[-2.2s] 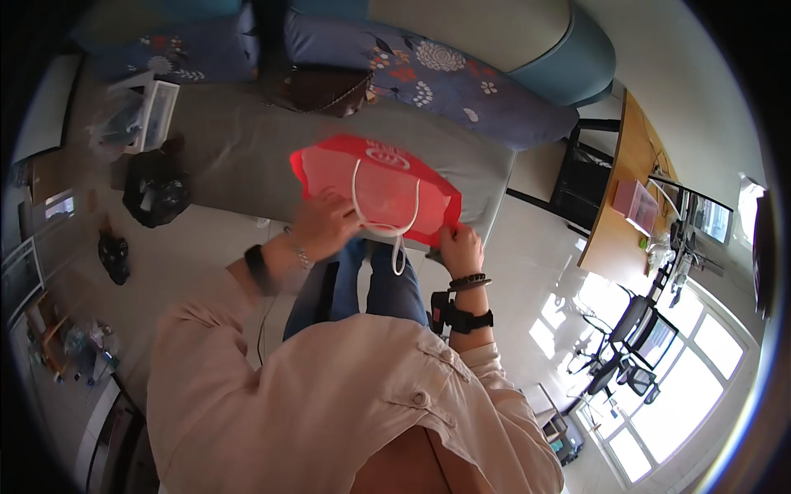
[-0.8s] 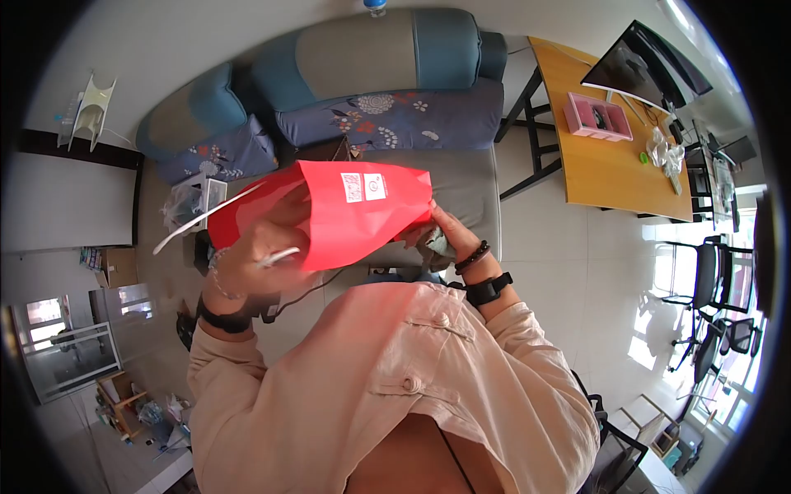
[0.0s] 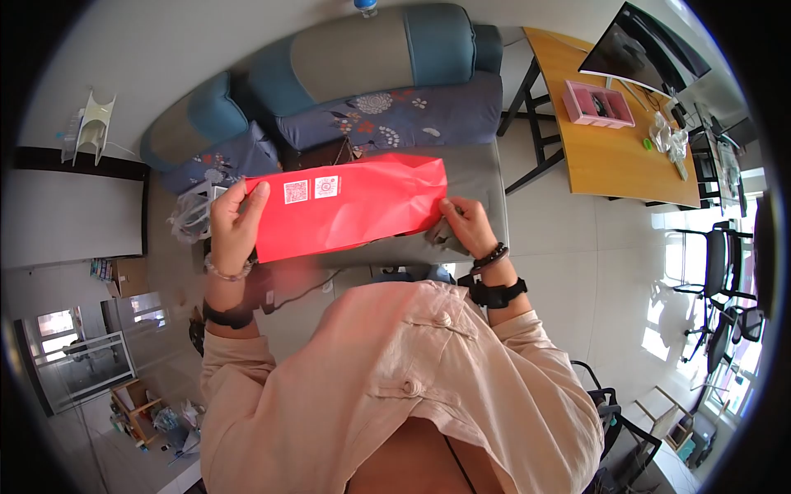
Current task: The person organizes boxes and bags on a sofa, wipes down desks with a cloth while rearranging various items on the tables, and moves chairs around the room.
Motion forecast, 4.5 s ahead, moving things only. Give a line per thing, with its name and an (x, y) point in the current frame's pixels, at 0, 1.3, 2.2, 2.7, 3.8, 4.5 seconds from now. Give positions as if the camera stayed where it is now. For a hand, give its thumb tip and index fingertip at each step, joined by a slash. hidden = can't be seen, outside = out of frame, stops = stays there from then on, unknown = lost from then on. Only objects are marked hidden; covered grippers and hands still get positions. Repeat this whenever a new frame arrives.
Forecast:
red panda-print shopping bag: (346, 206) (309, 175) (318, 101) (324, 88) (331, 68) (280, 5)
gray-green cleaning cloth: (445, 235) hidden (418, 158) (426, 168) (431, 114) hidden
left hand: (258, 184)/(266, 184) (252, 135)/(247, 140) (298, 183)/(307, 206) (308, 169)/(320, 185) (294, 185)/(291, 175) (266, 265)/(267, 264)
right hand: (442, 202)/(438, 201) (454, 163)/(439, 162) (427, 120)/(424, 130) (434, 128)/(431, 138) (428, 82)/(426, 88) (321, 9)/outside

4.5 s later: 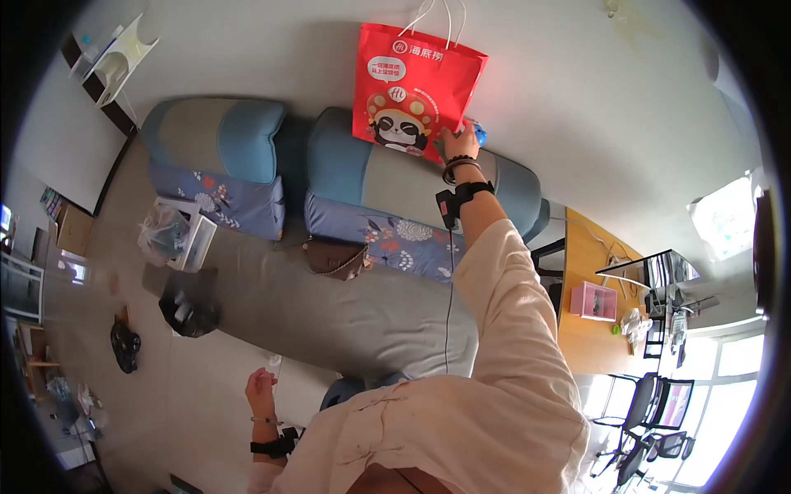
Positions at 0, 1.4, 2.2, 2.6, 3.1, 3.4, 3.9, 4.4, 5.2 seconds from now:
brown handbag with chain strap: (336, 258) (344, 259) (478, 242) (510, 155) (533, 155) (534, 157) (534, 157) (534, 157) hidden
gray-green cleaning cloth: hidden (433, 449) (480, 413) (503, 436) (511, 438) (540, 424) (570, 385) (598, 364) (622, 335)
left hand: (265, 374)/(264, 369) (336, 261)/(339, 242) (463, 233)/(479, 226) (516, 138)/(517, 134) (530, 148)/(542, 129) (571, 217)/(581, 194) (567, 369)/(564, 370) (599, 357)/(602, 352) (627, 326)/(622, 326)
right hand: (443, 125)/(465, 118) (447, 434)/(445, 437) (486, 398)/(483, 399) (514, 423)/(509, 424) (522, 429)/(516, 429) (548, 418)/(547, 417) (572, 398)/(587, 382) (631, 337)/(635, 330) (636, 339)/(638, 338)

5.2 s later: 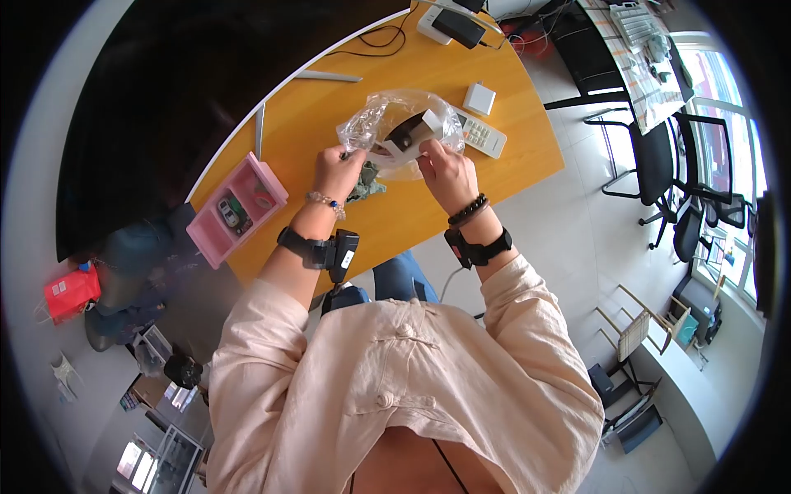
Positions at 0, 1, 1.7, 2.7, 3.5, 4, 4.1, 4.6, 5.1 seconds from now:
gray-green cleaning cloth: (365, 183) (363, 235) (340, 187) (263, 271) (300, 238) (387, 187) (371, 162) (380, 227) (296, 264)
clear plastic bag with small boxes: (402, 130) (386, 171) (326, 140) (336, 91) stops
small green cap: hidden hidden hidden (373, 156) (496, 166) hidden hidden hidden (351, 146)
white remote control: (478, 133) (478, 133) (478, 133) (478, 133) (478, 133) (469, 130) (470, 130) (428, 156) (325, 167)
left hand: (362, 156)/(361, 159) (362, 207)/(369, 168) (331, 159)/(340, 138) (286, 262)/(272, 249) (323, 223)/(305, 206) (420, 197)/(419, 171) (398, 153)/(387, 129) (407, 233)/(406, 212) (315, 266)/(297, 258)
right hand: (424, 158)/(427, 153) (383, 206)/(382, 195) (345, 133)/(333, 113) (366, 177)/(351, 162) (487, 168)/(486, 153) (485, 152)/(486, 124) (485, 153)/(487, 125) (452, 174)/(442, 145) (355, 178)/(332, 153)

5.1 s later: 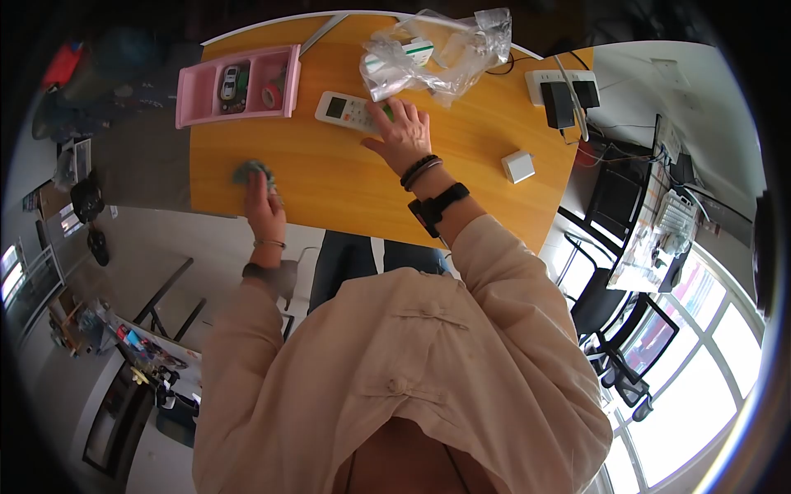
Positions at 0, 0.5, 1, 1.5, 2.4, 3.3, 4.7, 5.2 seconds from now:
gray-green cleaning cloth: (253, 177) (440, 206) (530, 209) (530, 132) (533, 230) (232, 167) (232, 9) (302, 183)
small green cap: (388, 112) (412, 108) stops
white square charger: (518, 167) (518, 167) (514, 150) (459, 109) (455, 102) stops
pink compartment tray: (237, 85) (237, 85) (237, 85) (237, 85) (237, 85) (242, 86) (146, 185) (174, 144)
left hand: (269, 190)/(258, 172) (445, 184)/(443, 172) (516, 169)/(532, 152) (468, 123)/(470, 96) (438, 147)/(451, 126) (193, 104)/(210, 110) (141, 235)/(145, 230) (152, 171)/(161, 172)
right hand: (368, 143)/(370, 107) (446, 209)/(458, 180) (509, 212)/(535, 199) (517, 148)/(523, 129) (510, 234)/(529, 221) (235, 195)/(220, 178) (226, 23)/(227, 2) (298, 207)/(296, 181)

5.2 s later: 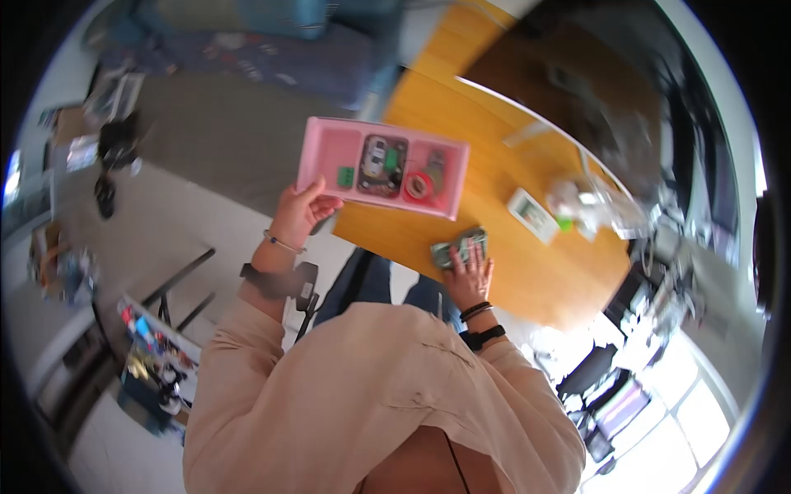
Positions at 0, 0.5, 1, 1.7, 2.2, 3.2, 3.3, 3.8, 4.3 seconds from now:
gray-green cleaning cloth: (460, 249) (498, 263) (525, 255) (548, 277) (490, 192) (498, 195) (504, 202) (477, 230) (485, 257)
pink compartment tray: (383, 167) (467, 146) (467, 142) (466, 138) (447, 199) (450, 189) (451, 191) (447, 182) (465, 154)
left hand: (321, 178)/(326, 182) (413, 140)/(411, 147) (416, 137)/(408, 139) (423, 119)/(410, 124) (396, 216)/(391, 198) (388, 207)/(382, 199) (388, 206)/(382, 199) (380, 182)/(379, 178) (394, 163)/(377, 154)
right hand: (448, 269)/(455, 245) (500, 286)/(508, 269) (540, 287)/(550, 270) (552, 301)/(558, 286) (489, 227)/(493, 201) (478, 225)/(502, 201) (498, 223)/(516, 208) (502, 236)/(492, 225) (491, 285)/(506, 265)

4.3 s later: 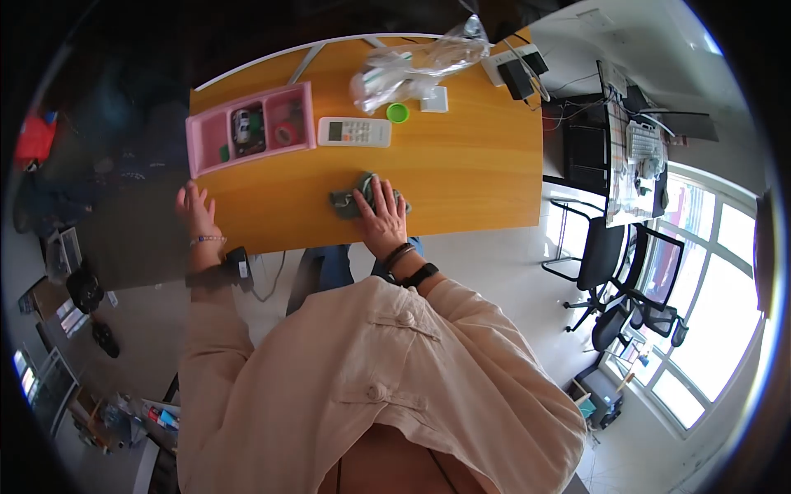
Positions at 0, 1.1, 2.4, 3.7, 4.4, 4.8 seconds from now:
gray-green cleaning cloth: (367, 199) (507, 164) stops
clear plastic bag with small boxes: (414, 70) (438, 61) (395, 79) (235, 106) (242, 89) (242, 89)
white remote control: (355, 132) (355, 132) (355, 132) (355, 132) (354, 129) (345, 98)
left hand: (196, 181)/(193, 182) (433, 91)/(415, 65) (429, 100)/(402, 50) (246, 159)/(226, 170) (359, 151)/(358, 122) (339, 116)/(343, 84)
right hand: (361, 221)/(358, 193) (492, 104)/(508, 70) (448, 85)/(439, 74) (232, 112)/(229, 100) (435, 115)/(431, 80) (442, 115)/(433, 86)

